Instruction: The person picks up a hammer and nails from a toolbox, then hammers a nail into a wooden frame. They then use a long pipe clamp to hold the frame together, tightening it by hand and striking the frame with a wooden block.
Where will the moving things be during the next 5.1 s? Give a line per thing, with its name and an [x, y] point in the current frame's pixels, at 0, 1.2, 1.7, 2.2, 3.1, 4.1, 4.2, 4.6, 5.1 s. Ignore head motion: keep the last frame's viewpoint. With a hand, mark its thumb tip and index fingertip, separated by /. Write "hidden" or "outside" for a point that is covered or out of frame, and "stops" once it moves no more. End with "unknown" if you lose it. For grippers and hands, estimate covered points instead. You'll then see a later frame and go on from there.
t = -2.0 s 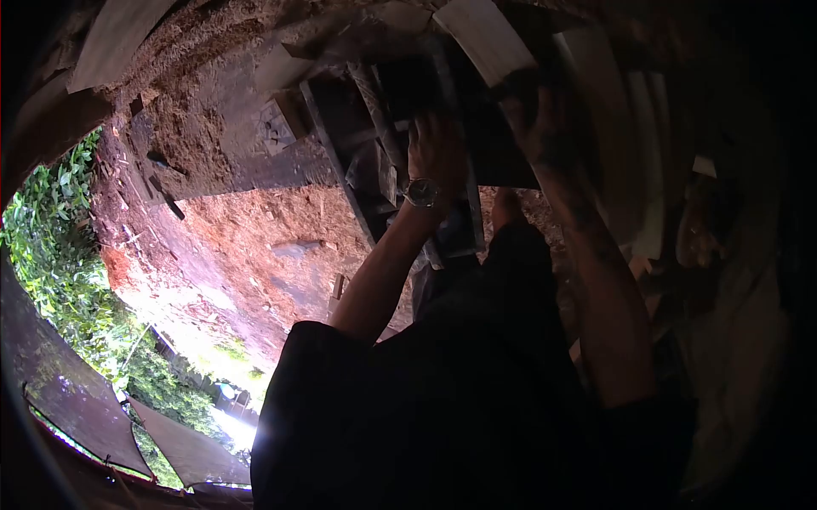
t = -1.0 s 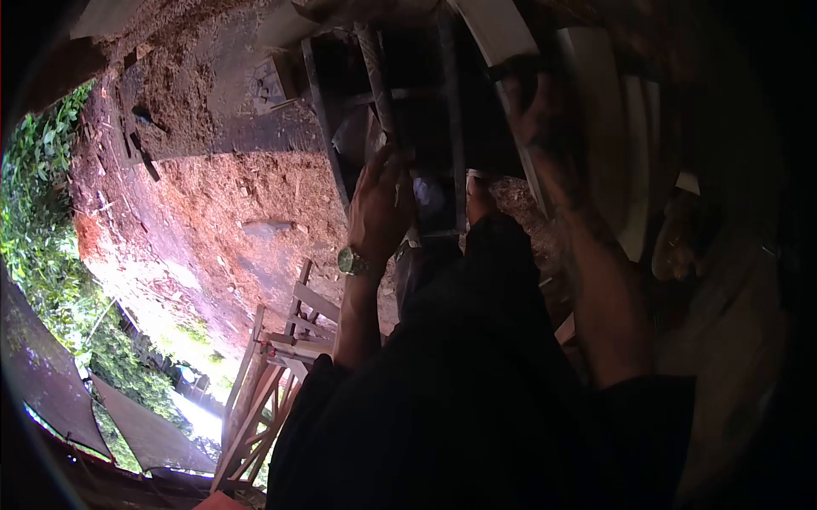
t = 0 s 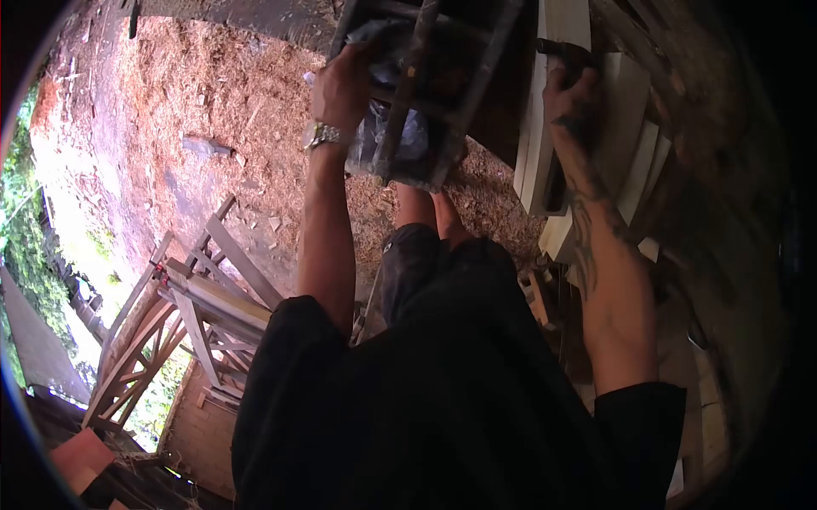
crumpled whitish plastic bag: [379, 41] [379, 41] [392, 46] [357, 85] [362, 116] [365, 127] stops
dark flat square sheet: [387, 61] [446, 152] stops
left hand: [366, 58]/[366, 44] [411, 136]/[407, 111] [388, 75]/[373, 53] [343, 132]/[322, 125] [360, 132]/[350, 120] [375, 69]/[384, 45] [390, 67]/[400, 42] [382, 54]/[384, 35] [353, 43]/[357, 35]

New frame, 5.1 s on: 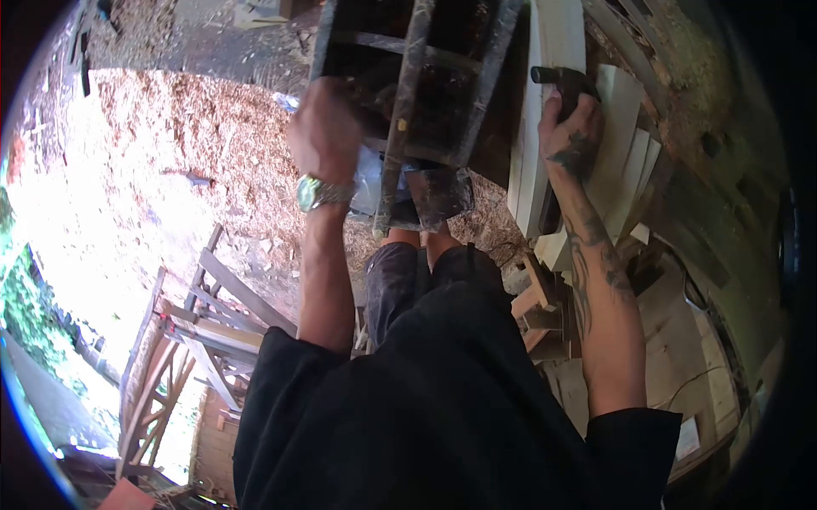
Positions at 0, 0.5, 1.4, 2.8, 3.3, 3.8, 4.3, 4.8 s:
small bunch of nails: hidden hidden hidden hidden [338, 111] [305, 106] [272, 59] hidden
left hand: [336, 96]/[339, 85] [325, 103]/[311, 108] [374, 79]/[374, 83] [362, 97]/[362, 93] [330, 113]/[351, 96] [292, 106]/[317, 96] [285, 59]/[273, 54] [348, 99]/[341, 80]

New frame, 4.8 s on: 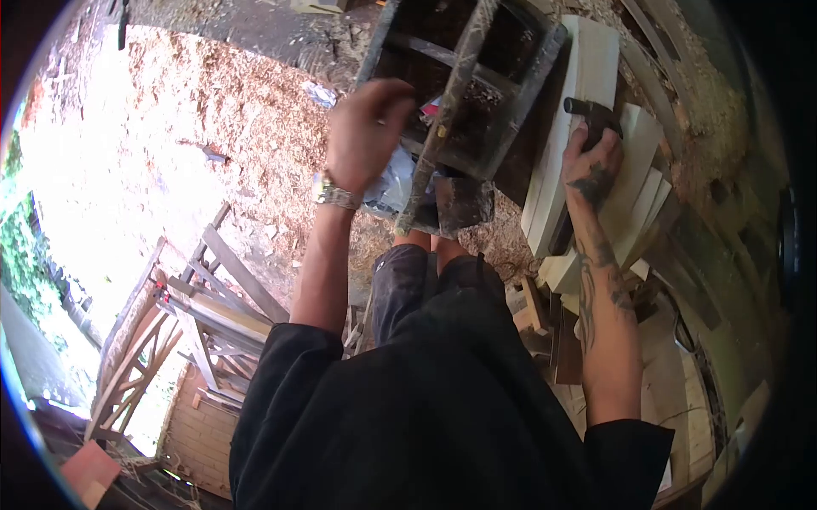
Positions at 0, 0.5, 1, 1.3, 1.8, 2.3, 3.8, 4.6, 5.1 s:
left hand: [400, 99]/[396, 80] [433, 103]/[433, 68] [435, 88]/[434, 66] [441, 82]/[446, 64] [425, 121]/[423, 114] [427, 122]/[424, 114] [418, 120]/[431, 105] [393, 116]/[399, 109] [316, 60]/[320, 59]

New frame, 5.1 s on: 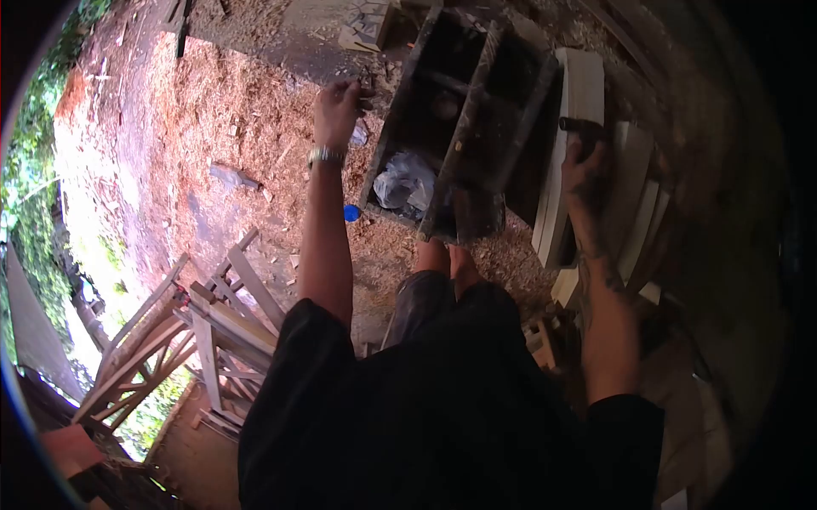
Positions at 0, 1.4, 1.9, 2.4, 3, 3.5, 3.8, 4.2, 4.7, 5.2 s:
claw hammer: [581, 172] [583, 172] [512, 309] hidden hidden hidden hidden [257, 252] [188, 289] [176, 322]
small bunch of nails: [363, 97] [324, 97] [295, 238] [316, 62] [254, 208] [234, 296] [229, 332] [207, 336] [198, 325] [202, 320]
left hand: [362, 85]/[364, 86] [321, 112]/[329, 102] [290, 227]/[298, 231] [319, 71]/[322, 62] [338, 62]/[341, 57] [233, 234]/[238, 231] [222, 330]/[226, 327] [205, 337]/[205, 334] [198, 323]/[197, 323] [202, 320]/[200, 319]
right hand: [578, 141]/[597, 139] [580, 143]/[597, 145] [503, 304]/[524, 295] [432, 344]/[440, 352] [410, 338]/[420, 348] [416, 301]/[429, 297] [373, 278]/[387, 263] [269, 272]/[273, 255] [192, 299]/[190, 285] [180, 324]/[180, 318]

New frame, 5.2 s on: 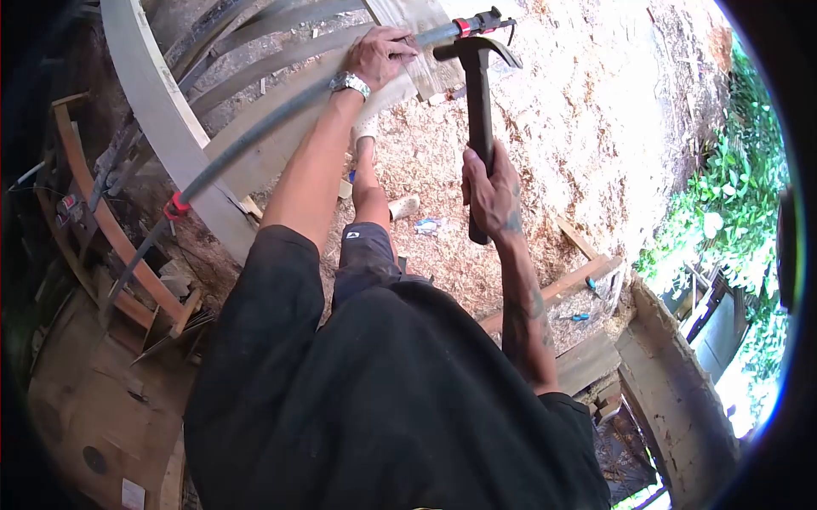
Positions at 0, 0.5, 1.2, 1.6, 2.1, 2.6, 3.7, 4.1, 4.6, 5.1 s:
claw hammer: [480, 117] [463, 91] [462, 92] [470, 89] [465, 98] [448, 78] [492, 118] [489, 113] [440, 90] [462, 172]
left hand: [410, 57]/[414, 51] [407, 60]/[412, 54] [412, 56]/[415, 50] [410, 55]/[415, 49] [398, 40]/[400, 31] [397, 35]/[397, 25] [396, 33]/[396, 27] [395, 31]/[394, 28] [395, 32]/[393, 28] [414, 43]/[401, 22]
right hand: [467, 158]/[473, 151] [454, 128]/[463, 127] [451, 131]/[460, 124] [449, 126]/[458, 122] [447, 128]/[457, 124] [445, 114]/[453, 118] [456, 127]/[467, 124] [453, 121]/[462, 120] [442, 124]/[450, 126] [461, 199]/[467, 198]

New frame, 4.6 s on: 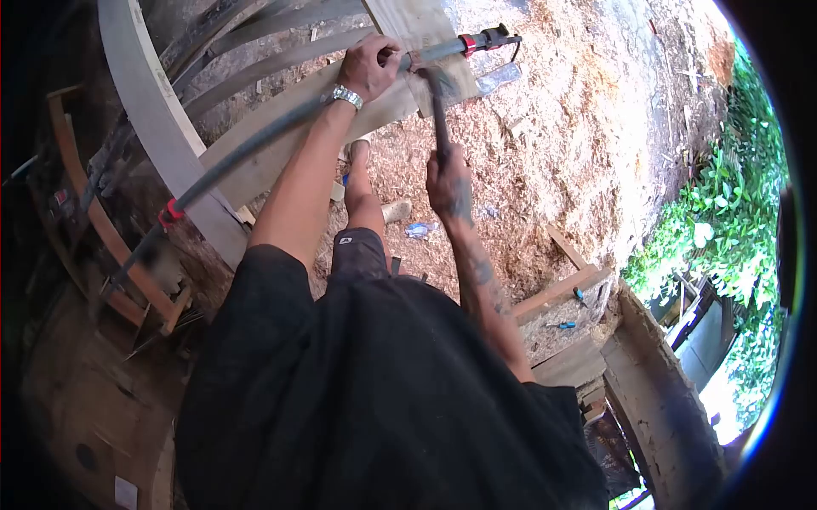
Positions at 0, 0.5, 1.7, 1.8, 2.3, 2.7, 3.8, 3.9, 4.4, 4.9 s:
claw hammer: [439, 117] [458, 196] hidden hidden [307, 331] [319, 352] hidden hidden [369, 306] [292, 282]
left hand: [397, 53]/[396, 49] [417, 66]/[404, 42] [447, 380]/[448, 374] [447, 383]/[445, 380] [448, 381]/[448, 379] [447, 384]/[446, 383] [274, 220]/[276, 215] [225, 213]/[229, 208] [206, 191]/[205, 187] [209, 186]/[210, 182]
right hand: [439, 153]/[447, 154] [455, 222]/[461, 221] [313, 337]/[307, 337] [309, 334]/[304, 336] [308, 330]/[301, 331] [318, 352]/[314, 352] [368, 350]/[364, 356] [372, 343]/[371, 350] [360, 317]/[368, 324] [287, 304]/[299, 304]

